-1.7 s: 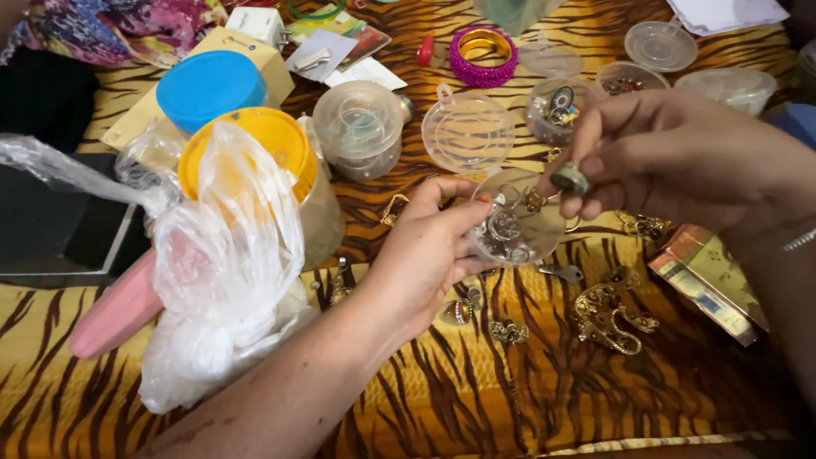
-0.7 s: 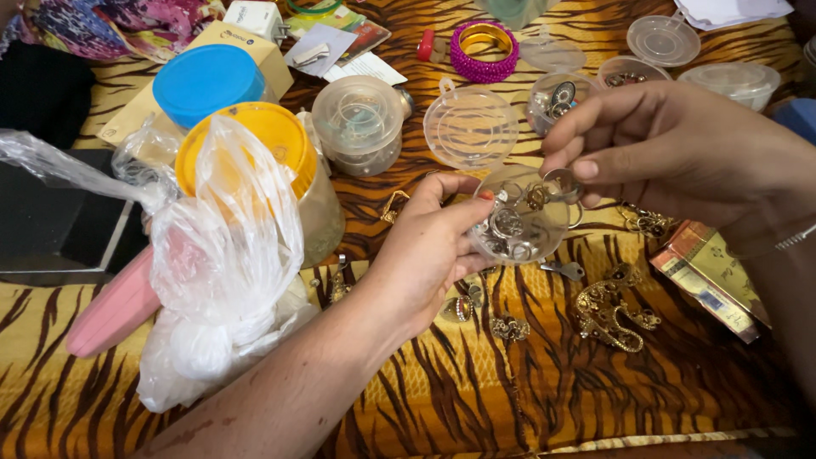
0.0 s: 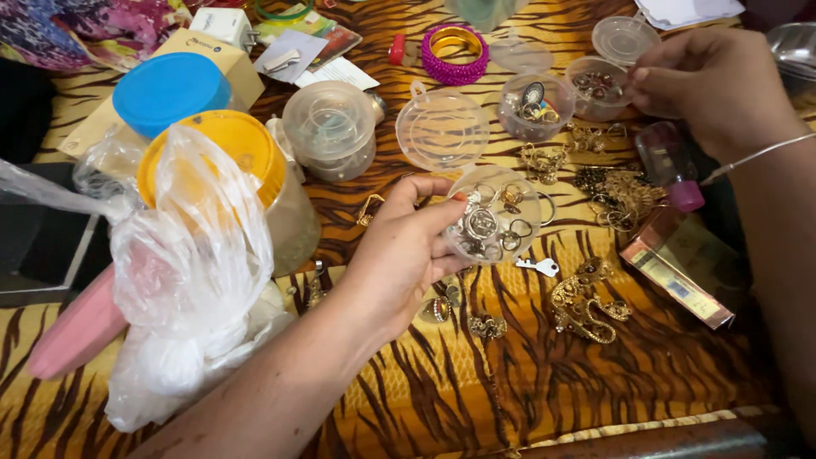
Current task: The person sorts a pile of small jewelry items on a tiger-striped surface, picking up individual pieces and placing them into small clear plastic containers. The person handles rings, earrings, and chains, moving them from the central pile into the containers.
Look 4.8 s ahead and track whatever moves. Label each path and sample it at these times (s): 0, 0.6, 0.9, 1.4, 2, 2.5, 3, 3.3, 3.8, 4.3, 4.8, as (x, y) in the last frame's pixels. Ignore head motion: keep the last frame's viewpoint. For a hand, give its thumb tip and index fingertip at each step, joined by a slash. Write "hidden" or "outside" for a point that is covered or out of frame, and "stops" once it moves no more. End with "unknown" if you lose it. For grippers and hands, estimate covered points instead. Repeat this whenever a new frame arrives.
left hand: (458, 203)/(454, 189) (461, 200)/(457, 190) (463, 202)/(457, 190) (462, 204)/(459, 190) (465, 202)/(460, 185) (465, 204)/(461, 183) (465, 202)/(462, 183) (460, 200)/(460, 184) (433, 189)/(442, 182) (453, 201)/(459, 193) (456, 202)/(460, 192)
right hand: (641, 78)/(642, 73) (543, 177)/(543, 169) (494, 232)/(487, 208) (509, 194)/(505, 187) (542, 173)/(541, 175) (535, 183)/(534, 173) (527, 184)/(531, 167) (537, 178)/(537, 166) (546, 226)/(529, 211) (514, 209)/(491, 197) (528, 160)/(516, 159)

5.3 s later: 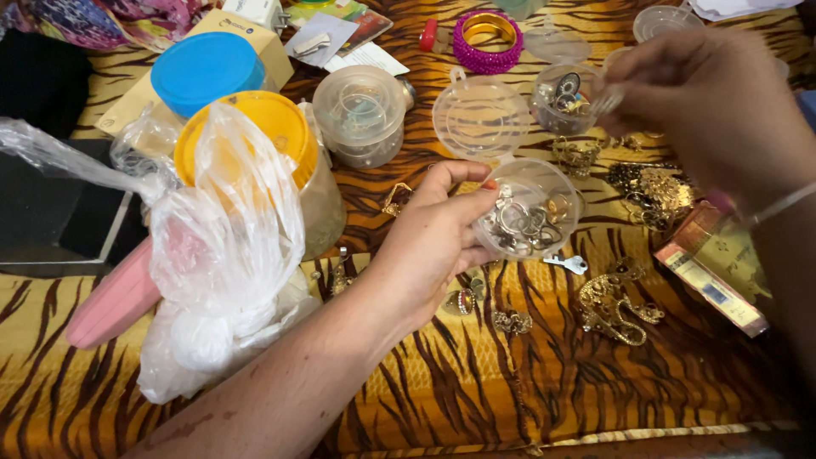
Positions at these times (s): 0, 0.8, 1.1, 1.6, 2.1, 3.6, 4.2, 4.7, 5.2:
clear round plastic container with hinged lid, holding rings: (525, 210) (533, 211) (530, 218) (530, 216) (527, 213) (497, 187) (469, 144) (493, 125) (482, 115)
left hand: (490, 191)/(490, 176) (495, 193)/(497, 177) (494, 192)/(498, 176) (494, 193)/(495, 182) (491, 193)/(492, 183) (456, 172)/(461, 157) (427, 147)/(438, 142) (439, 160)/(436, 144) (441, 173)/(441, 161)
right hand: (619, 94)/(615, 88) (622, 85)/(622, 84) (530, 201)/(533, 180) (551, 161)/(545, 177) (559, 153)/(557, 168) (539, 170)/(544, 159) (506, 185)/(510, 150) (512, 158)/(520, 134) (648, 70)/(638, 55)

